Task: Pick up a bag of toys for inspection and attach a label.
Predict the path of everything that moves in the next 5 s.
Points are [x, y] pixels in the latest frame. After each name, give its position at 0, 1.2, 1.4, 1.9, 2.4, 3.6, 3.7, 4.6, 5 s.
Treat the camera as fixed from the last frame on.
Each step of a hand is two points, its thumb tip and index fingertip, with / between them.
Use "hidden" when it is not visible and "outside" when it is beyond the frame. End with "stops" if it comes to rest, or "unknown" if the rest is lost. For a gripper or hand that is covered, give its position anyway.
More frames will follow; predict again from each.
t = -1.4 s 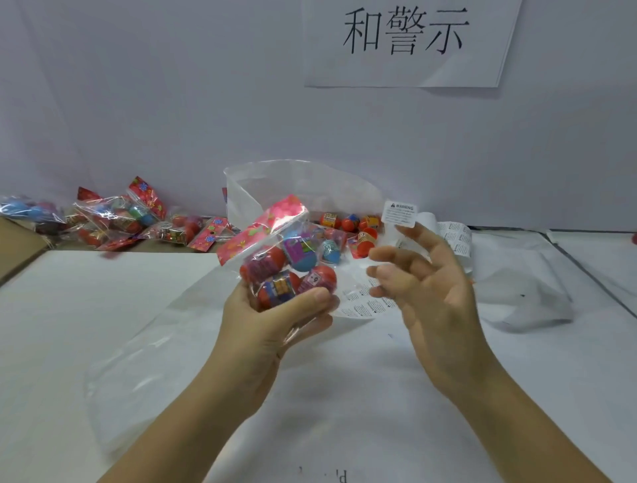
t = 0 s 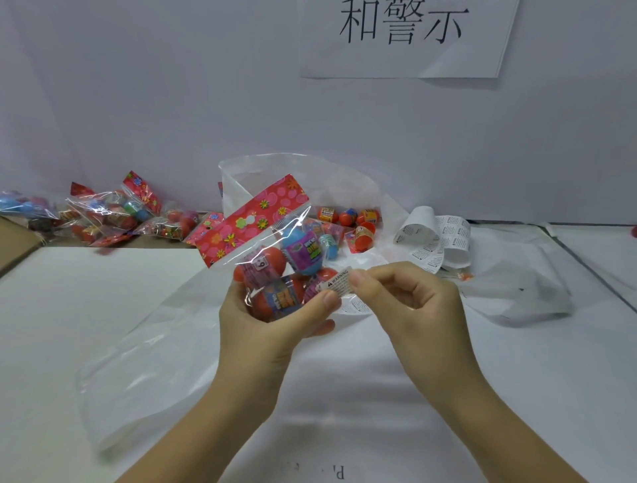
toy bag with red and blue eggs: [277, 255] [289, 254] [289, 252] [310, 260] [316, 271] [336, 266] [335, 267] [363, 303] [340, 279]
small white warning label: [340, 283] [342, 283] [341, 280] [355, 310] [359, 313] [375, 301] [374, 303] [375, 365] [364, 328]
left hand: [337, 308]/[293, 250] [337, 312]/[305, 253] [334, 307]/[301, 248] [350, 337]/[320, 260] [361, 325]/[331, 267] [290, 268]/[298, 275] [293, 265]/[301, 275] [357, 333]/[359, 302] [333, 282]/[347, 274]
right hand: [349, 269]/[350, 287] [353, 271]/[358, 284] [360, 272]/[353, 286] [361, 278]/[352, 286] [371, 276]/[373, 297] [383, 268]/[381, 279] [381, 273]/[378, 284] [387, 254]/[380, 233] [365, 269]/[346, 268]

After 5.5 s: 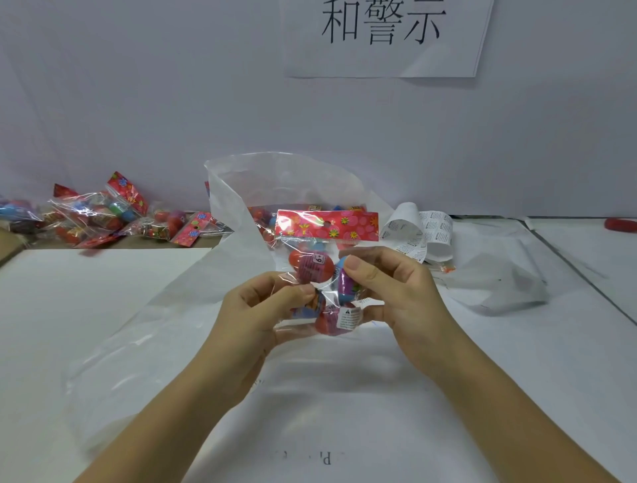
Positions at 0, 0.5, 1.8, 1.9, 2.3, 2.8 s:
toy bag with red and blue eggs: [324, 271] [316, 286] [316, 299] [333, 282] [296, 261] [285, 247]
small white warning label: [348, 318] [345, 330] [359, 340] [366, 323] [335, 279] [322, 274]
left hand: [314, 295]/[318, 295] [327, 286]/[306, 262] [283, 257]/[309, 261] [306, 263]/[312, 259] [303, 282]/[299, 259] [283, 282]/[287, 243]
right hand: [349, 265]/[337, 256] [336, 273]/[329, 270] [343, 262]/[341, 264] [355, 252]/[353, 255] [338, 261]/[326, 256] [344, 271]/[337, 270]

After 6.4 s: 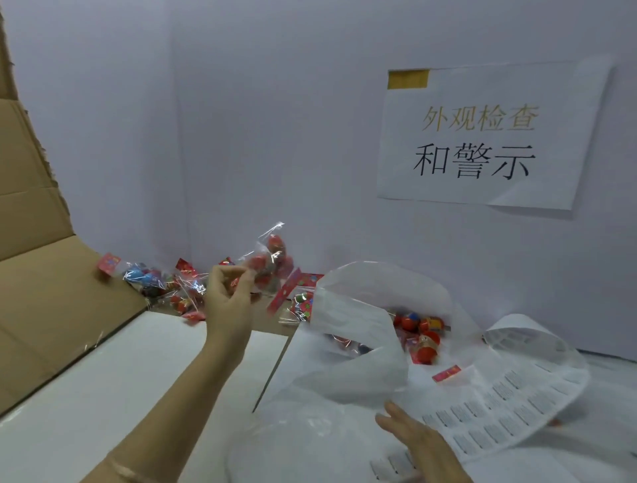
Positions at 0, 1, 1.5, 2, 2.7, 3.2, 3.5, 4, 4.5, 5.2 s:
toy bag with four red eggs: hidden [389, 375] [407, 425] [398, 415] [396, 412] [429, 396] [384, 387] [383, 382] [441, 360] [439, 368]
long white strip of labels: [488, 418] [488, 418] [488, 418] [488, 418] [488, 418] [488, 418] [488, 418] [488, 418] [403, 438] [392, 440]

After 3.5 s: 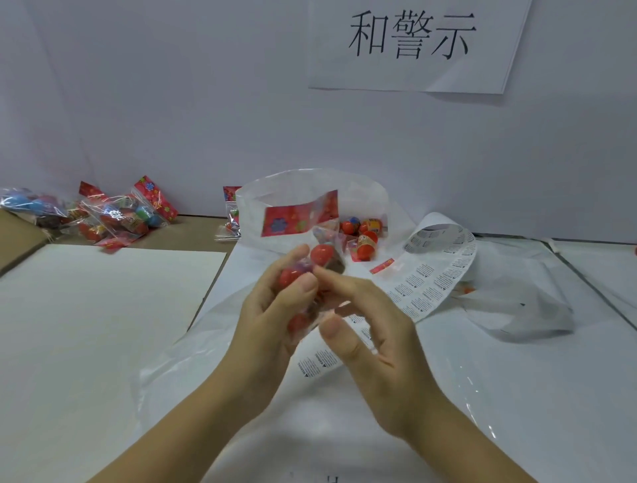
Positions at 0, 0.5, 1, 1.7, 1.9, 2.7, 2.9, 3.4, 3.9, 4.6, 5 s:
toy bag with four red eggs: [309, 261] [315, 265] [375, 246] [349, 301] stops
small white warning label: hidden hidden hidden hidden hidden hidden hidden hidden hidden [320, 280] [334, 288]
long white strip of labels: [398, 299] [398, 299] [338, 317] [325, 318] [328, 297] [337, 285] [336, 281] [328, 269] [334, 258] [329, 259] [336, 261]
left hand: [326, 281]/[319, 245] [308, 268]/[316, 250] [313, 366]/[279, 284] [292, 293]/[267, 308] [279, 276]/[271, 291] [327, 321]/[334, 314] [315, 307]/[325, 305] [323, 299]/[327, 293] [331, 308]/[334, 300] [291, 280]/[303, 283] [310, 279]/[312, 269]
right hand: [319, 316]/[307, 267] [347, 284]/[340, 285] [394, 266]/[382, 275] [333, 305]/[351, 284] [300, 331]/[327, 317] [316, 324]/[337, 283] [323, 321]/[346, 296] [321, 313]/[338, 339] [318, 317]/[335, 347] [329, 310]/[357, 296] [324, 305]/[341, 312]

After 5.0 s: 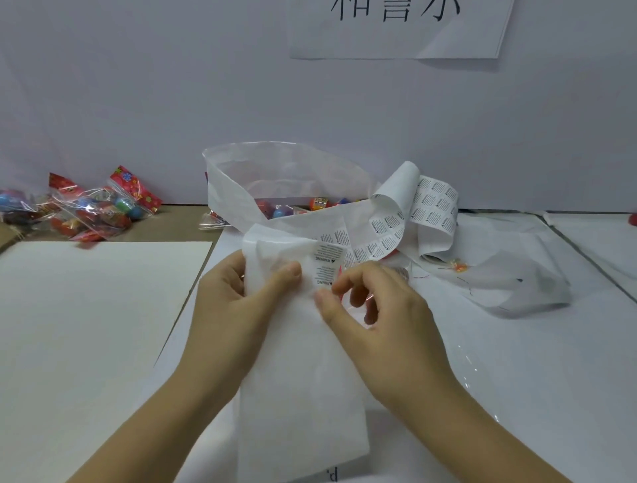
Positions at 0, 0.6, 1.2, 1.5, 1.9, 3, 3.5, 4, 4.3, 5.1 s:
toy bag with four red eggs: [340, 288] [340, 288] [340, 288] [340, 288] [340, 288] [341, 273] [348, 228] [291, 219] [296, 227] [275, 236]
small white warning label: [324, 274] [337, 276] [342, 287] [336, 291] [327, 263] [441, 205] [509, 167] [434, 250] [429, 193] [399, 200]
left hand: [298, 265]/[300, 254] [319, 283]/[324, 268] [314, 297]/[301, 261] [320, 295]/[313, 295] [312, 270]/[331, 277] [310, 288]/[317, 282] [289, 257]/[289, 243] [303, 267]/[306, 244] [302, 268]/[301, 234] [296, 261]/[296, 237]
right hand: [314, 293]/[334, 299] [336, 294]/[348, 317] [357, 275]/[360, 306] [347, 282]/[349, 322] [330, 275]/[327, 275] [376, 266]/[432, 200] [377, 246]/[483, 168] [333, 299]/[354, 242] [340, 265]/[415, 191] [343, 262]/[387, 200]

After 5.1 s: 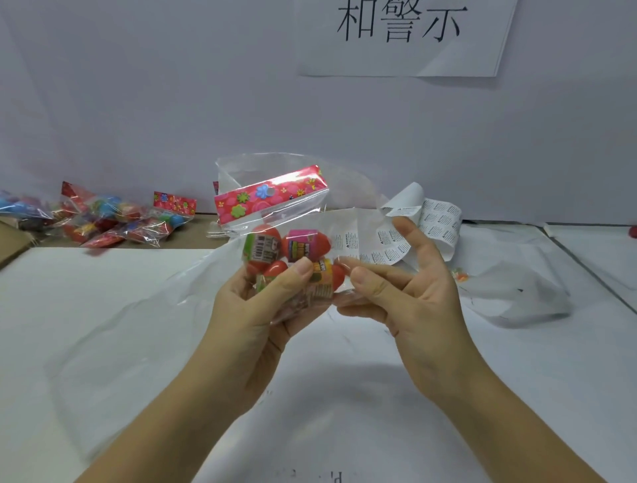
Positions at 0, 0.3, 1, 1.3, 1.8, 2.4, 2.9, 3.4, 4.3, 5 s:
toy bag with four red eggs: [286, 244] [279, 243] [294, 246] [303, 244] [316, 257] [308, 242] [296, 243] [274, 236] [297, 246] [278, 241]
small white warning label: [402, 211] [385, 217] [435, 200] [431, 209] [413, 220] [431, 197] [433, 205] [444, 202] [409, 219] [346, 255]
left hand: [305, 268]/[303, 245] [316, 286]/[298, 244] [326, 286]/[337, 254] [304, 257]/[327, 245] [325, 265]/[328, 252] [291, 271]/[319, 246] [349, 295]/[308, 241] [297, 265]/[296, 233] [324, 287]/[303, 245] [335, 295]/[290, 242]
right hand: [349, 270]/[391, 212] [383, 253]/[382, 235] [353, 282]/[416, 205] [370, 274]/[415, 206] [321, 300]/[375, 220] [348, 276]/[418, 206] [337, 283]/[415, 209] [371, 263]/[429, 207] [352, 275]/[397, 221] [342, 277]/[340, 274]

